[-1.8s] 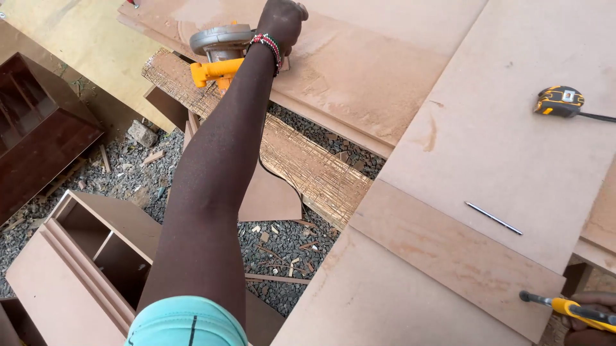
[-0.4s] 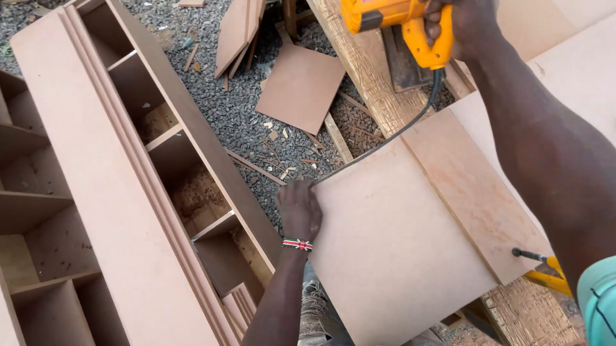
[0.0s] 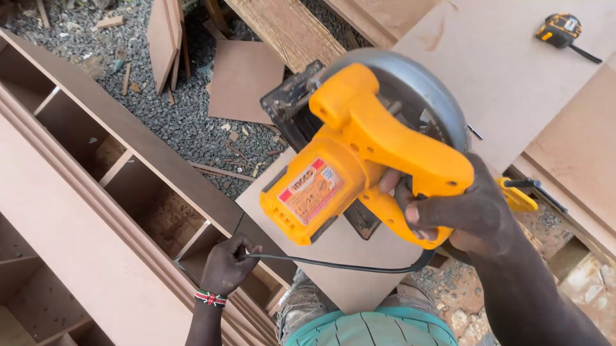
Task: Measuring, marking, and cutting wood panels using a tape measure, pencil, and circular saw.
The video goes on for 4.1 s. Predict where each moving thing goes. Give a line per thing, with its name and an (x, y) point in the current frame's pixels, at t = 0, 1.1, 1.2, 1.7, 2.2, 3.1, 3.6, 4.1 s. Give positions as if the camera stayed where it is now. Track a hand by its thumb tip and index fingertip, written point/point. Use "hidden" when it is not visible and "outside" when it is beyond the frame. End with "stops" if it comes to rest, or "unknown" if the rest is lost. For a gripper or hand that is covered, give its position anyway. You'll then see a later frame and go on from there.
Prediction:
yellow circular saw: (366, 149) (488, 300) (487, 296) (487, 288) (472, 278) (435, 237) (407, 212) (382, 182)
left hand: (260, 256)/(254, 261) (410, 272)/(382, 234) (418, 271)/(391, 226) (413, 261)/(386, 219) (404, 256)/(391, 222) (404, 276)/(379, 237) (396, 266)/(379, 244) (345, 258)/(277, 260)
right hand: (408, 216)/(385, 188) outside outside outside/(500, 344) (492, 343)/(485, 327) (455, 294)/(456, 289) (419, 259)/(429, 253) (376, 221)/(387, 219)

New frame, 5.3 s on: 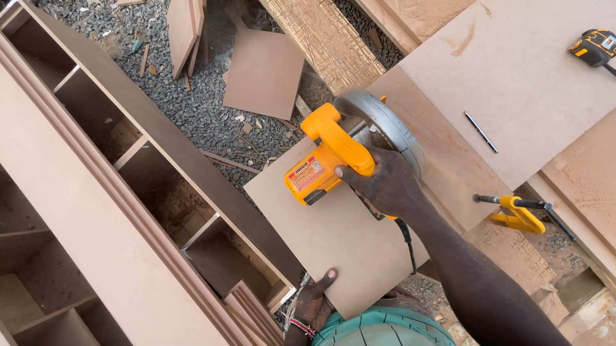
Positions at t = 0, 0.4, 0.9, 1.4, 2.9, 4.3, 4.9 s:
yellow circular saw: (348, 146) (336, 128) (305, 108) (390, 248) (569, 261) (578, 257) (580, 255)
square MDF panel: hidden (335, 231) (310, 238) (269, 237) (345, 296) (368, 307) outside
left hand: (333, 271)/(334, 256) (335, 274)/(336, 258) (309, 275)/(312, 273) (284, 260)/(281, 261) (352, 332)/(344, 327) (359, 337)/(354, 331) outside
right hand: (339, 167)/(358, 178) (323, 141)/(333, 147) (288, 129)/(305, 144) (407, 302)/(404, 296) outside/(612, 297) outside outside

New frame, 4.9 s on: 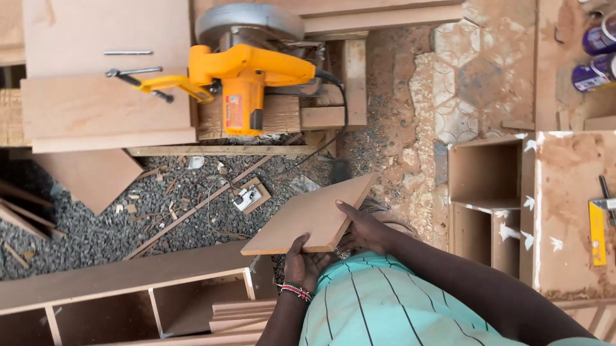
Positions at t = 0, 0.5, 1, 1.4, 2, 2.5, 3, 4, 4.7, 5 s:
square MDF panel: (310, 217) (387, 172) (500, 68) (493, 40) stops
yellow C-clamp: (168, 85) (168, 85) (168, 85) (168, 85) (168, 85) (168, 85) hidden (149, 87) (149, 84) (169, 88)
left hand: (309, 234)/(313, 237) (393, 176)/(394, 183) (431, 135)/(431, 143) (408, 132)/(409, 138) (247, 184)/(258, 182) (167, 202)/(174, 194) (172, 76)/(138, 74) (168, 72)/(149, 76) (162, 71)/(167, 81) (149, 72)/(155, 76)
right hand: (337, 203)/(328, 220) (429, 161)/(426, 165) (567, 58)/(563, 58) (483, 96)/(475, 102) (320, 158)/(323, 168) (119, 113)/(110, 60) (92, 81)/(131, 87) (159, 91)/(174, 100) (112, 99)/(124, 108) (173, 107)/(182, 86)

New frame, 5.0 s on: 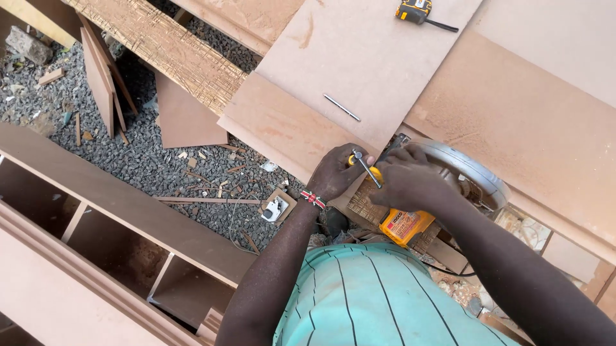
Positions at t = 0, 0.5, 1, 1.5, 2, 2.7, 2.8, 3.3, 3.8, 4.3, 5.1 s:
long MDF board: (361, 53) (361, 53) (361, 53) (361, 53) (361, 53) (361, 53) (361, 53) (361, 53) (361, 53) (310, 93) (305, 95)
short MDF guide strip: (294, 128) (294, 128) (294, 128) (294, 128) (294, 128) (294, 128) (294, 128) (294, 128) (290, 127) (233, 158) (564, 123)
yellow C-clamp: (368, 169) (356, 187) (417, 190) (570, 134) (600, 146) (594, 153) stops
silver pencil: (342, 107) (342, 107) (342, 107) (342, 107) (386, 95) outside (605, 170) (599, 170) stops
left hand: (374, 160)/(369, 158) (287, 167)/(265, 166) (308, 172)/(307, 172) (330, 138)/(330, 121) (386, 99)/(387, 97) (353, 118)/(352, 117) (308, 135)/(304, 131) (277, 156)/(287, 153) (275, 156)/(289, 161) (193, 216)/(213, 217) (294, 158)/(269, 142)
right hand: (367, 191)/(376, 172) (357, 200)/(361, 203) (421, 193)/(409, 204) (569, 149)/(564, 147) (554, 155)/(558, 145) (603, 172)/(599, 188) (596, 173)/(595, 185) (485, 132)/(481, 133) (297, 197)/(329, 138) (262, 215)/(284, 166) (537, 152)/(593, 157)

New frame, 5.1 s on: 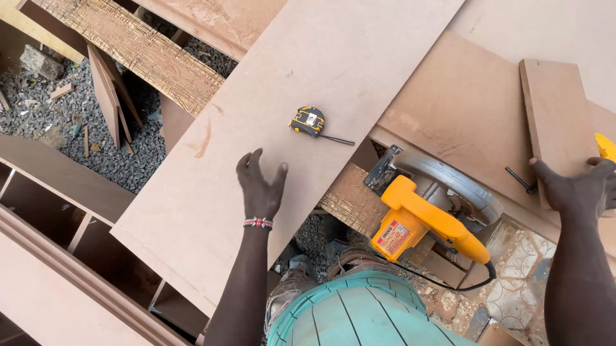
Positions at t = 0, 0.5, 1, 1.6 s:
black and yellow tape measure: (308, 121) (526, 100) (517, 122) (503, 143)
left hand: (282, 168)/(259, 153) (484, 130)/(471, 75) (239, 184)/(224, 179) (176, 268)/(201, 281)
right hand: (532, 160)/(591, 165) (517, 110)/(509, 100) (499, 130)/(491, 121) (505, 129)/(502, 116)

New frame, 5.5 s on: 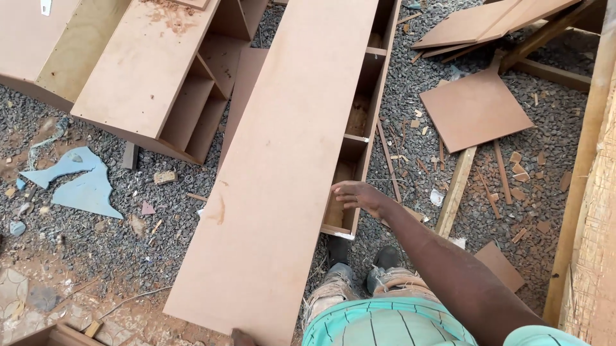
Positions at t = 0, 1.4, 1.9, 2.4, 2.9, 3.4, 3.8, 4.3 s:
long MDF board: (284, 154) (334, 54) (334, 54) (334, 54) (334, 54) hidden hidden hidden
left hand: (239, 333)/(247, 337) (376, 212)/(358, 221) outside/(611, 337) outside outside outside outside/(577, 345) outside
right hand: (338, 191)/(331, 189) (569, 293)/(545, 278) outside outside outside outside outside outside

